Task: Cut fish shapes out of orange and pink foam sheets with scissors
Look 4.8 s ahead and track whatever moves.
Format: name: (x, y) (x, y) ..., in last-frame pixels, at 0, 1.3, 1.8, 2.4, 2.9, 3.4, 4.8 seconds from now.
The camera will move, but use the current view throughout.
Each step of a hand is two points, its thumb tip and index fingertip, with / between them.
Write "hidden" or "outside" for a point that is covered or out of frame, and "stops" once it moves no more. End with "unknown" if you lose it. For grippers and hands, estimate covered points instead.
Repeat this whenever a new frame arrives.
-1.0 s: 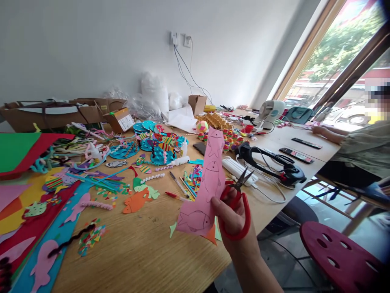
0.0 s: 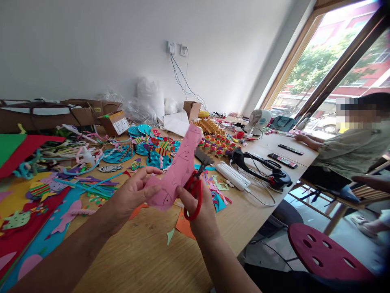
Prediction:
red-handled scissors: (195, 189) (173, 228) (173, 227) (177, 231) (183, 239) (184, 241) (188, 245)
pink foam strip with fish outlines: (178, 171) (153, 179) (156, 181) (162, 192) (180, 200) (181, 206) (207, 244)
left hand: (165, 185)/(165, 176) (159, 186)/(156, 189) (161, 189)/(160, 183) (166, 201)/(166, 196) (171, 215)/(174, 208) (170, 218)/(166, 220) (153, 253)/(150, 251)
right hand: (177, 186)/(180, 178) (157, 212)/(160, 231) (158, 211)/(164, 232) (162, 212)/(168, 233) (169, 219)/(169, 243) (173, 225)/(171, 247) (178, 226)/(180, 260)

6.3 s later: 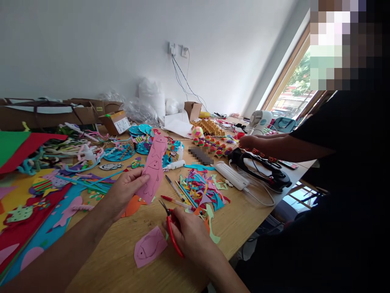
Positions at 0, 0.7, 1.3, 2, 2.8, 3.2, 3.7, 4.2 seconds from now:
red-handled scissors: (171, 227) (199, 184) (186, 220) (178, 230) (179, 231) (179, 232) (179, 241) (190, 223)
pink foam strip with fish outlines: (153, 168) (168, 198) (154, 200) (154, 203) (153, 209) (152, 218) (147, 227) (168, 195)
left hand: (156, 175)/(155, 176) (170, 200)/(173, 203) (162, 194)/(159, 201) (166, 197)/(163, 204) (164, 201)/(160, 209) (166, 205)/(161, 213) (162, 216)/(158, 226) (163, 188)/(153, 205)
right hand: (166, 220)/(169, 227) (181, 184)/(187, 180) (173, 209)/(180, 222) (168, 221)/(175, 236) (167, 221)/(178, 235) (169, 225)/(180, 239) (168, 233)/(182, 244) (177, 209)/(179, 228)

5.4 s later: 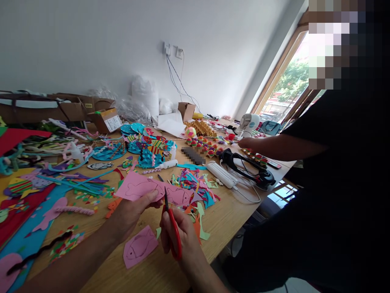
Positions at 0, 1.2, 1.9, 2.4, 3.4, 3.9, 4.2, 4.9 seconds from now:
red-handled scissors: (173, 225) (194, 212) (170, 198) (190, 183) (190, 189) (196, 190) (194, 189) (187, 220)
pink foam strip with fish outlines: (149, 190) (151, 191) (142, 238) stops
small pink foam fish piece: hidden (176, 212) (177, 204) (178, 199) (167, 192) (165, 189) (171, 192) (164, 192)
left hand: (162, 192)/(161, 198) (164, 203)/(161, 202) (132, 252)/(146, 241) (162, 199)/(162, 199) (171, 194)/(166, 192) (171, 189)/(165, 191) (175, 195)/(170, 194) (176, 194)/(170, 195)
right hand: (161, 208)/(163, 228) (186, 216)/(192, 211) (172, 205)/(171, 203) (178, 191)/(183, 185) (174, 192)/(182, 188) (180, 191)/(186, 190) (177, 192)/(185, 189) (177, 207)/(182, 221)

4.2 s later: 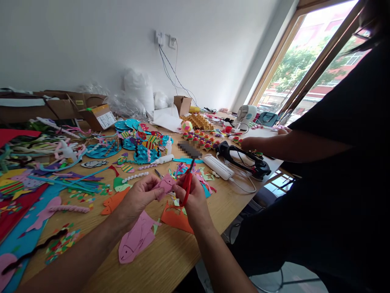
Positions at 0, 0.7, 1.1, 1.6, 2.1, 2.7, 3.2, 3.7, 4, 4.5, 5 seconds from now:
red-handled scissors: (188, 182) (181, 213) (178, 220) (177, 219) (176, 219) (176, 218) (177, 221) stops
small pink foam fish piece: (165, 186) (156, 187) (156, 186) (155, 186) (154, 186) (155, 188) (156, 188) (157, 188) (156, 189) (156, 191) (158, 193)
right hand: (171, 186)/(179, 182) (170, 201)/(175, 214) (165, 213)/(172, 226) (165, 212)/(169, 225) (165, 211)/(171, 225) (164, 208)/(171, 224) (165, 210)/(175, 227) (165, 213)/(176, 228) (166, 214)/(177, 229) (168, 217)/(177, 231) (164, 213)/(171, 231)

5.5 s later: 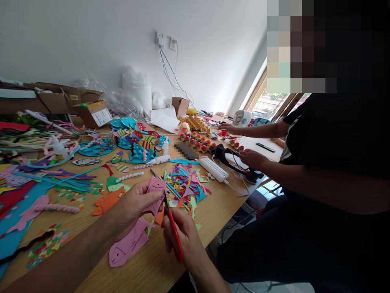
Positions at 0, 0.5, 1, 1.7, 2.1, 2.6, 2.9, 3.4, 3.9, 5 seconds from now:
red-handled scissors: (173, 225) (172, 223) (172, 222) (173, 224) (172, 225) (172, 226) (173, 227) (174, 229) (174, 231) (173, 236)
small pink foam fish piece: (155, 194) (155, 194) (155, 194) (155, 196) (155, 198) (156, 200) (155, 202) (156, 204) (156, 205) (152, 210)
left hand: (168, 193)/(164, 198) (168, 193)/(165, 198) (168, 192)/(165, 197) (170, 195)/(166, 198) (167, 193)/(163, 198) (167, 194)/(164, 200) (169, 195)/(164, 202) (169, 197)/(165, 204) (170, 198)/(161, 207) (165, 210)/(154, 217)
right hand: (160, 213)/(165, 230) (162, 211)/(166, 230) (159, 211)/(164, 228) (160, 212)/(168, 228) (159, 213)/(167, 230) (161, 215)/(170, 232) (161, 216)/(170, 233) (164, 219)/(173, 234) (164, 221)/(173, 235) (162, 231)/(172, 244)

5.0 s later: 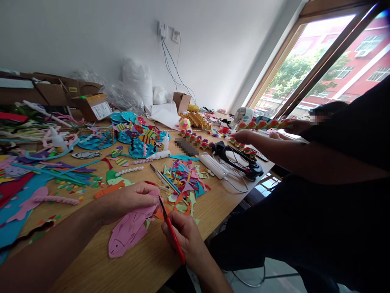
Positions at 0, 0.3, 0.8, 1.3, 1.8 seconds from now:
red-handled scissors: (172, 230) (171, 231) (181, 217) (173, 209) (163, 214)
small pink foam fish piece: (151, 203) (151, 206) (160, 189) (158, 175) (145, 180)
left hand: (164, 204)/(154, 210) (162, 206)/(152, 214) (161, 178)/(165, 182) (168, 185)/(162, 182) (157, 180)/(153, 194)
right hand: (161, 224)/(171, 237) (160, 224)/(170, 237) (171, 204)/(172, 222) (169, 191)/(160, 208) (157, 200)/(155, 217)

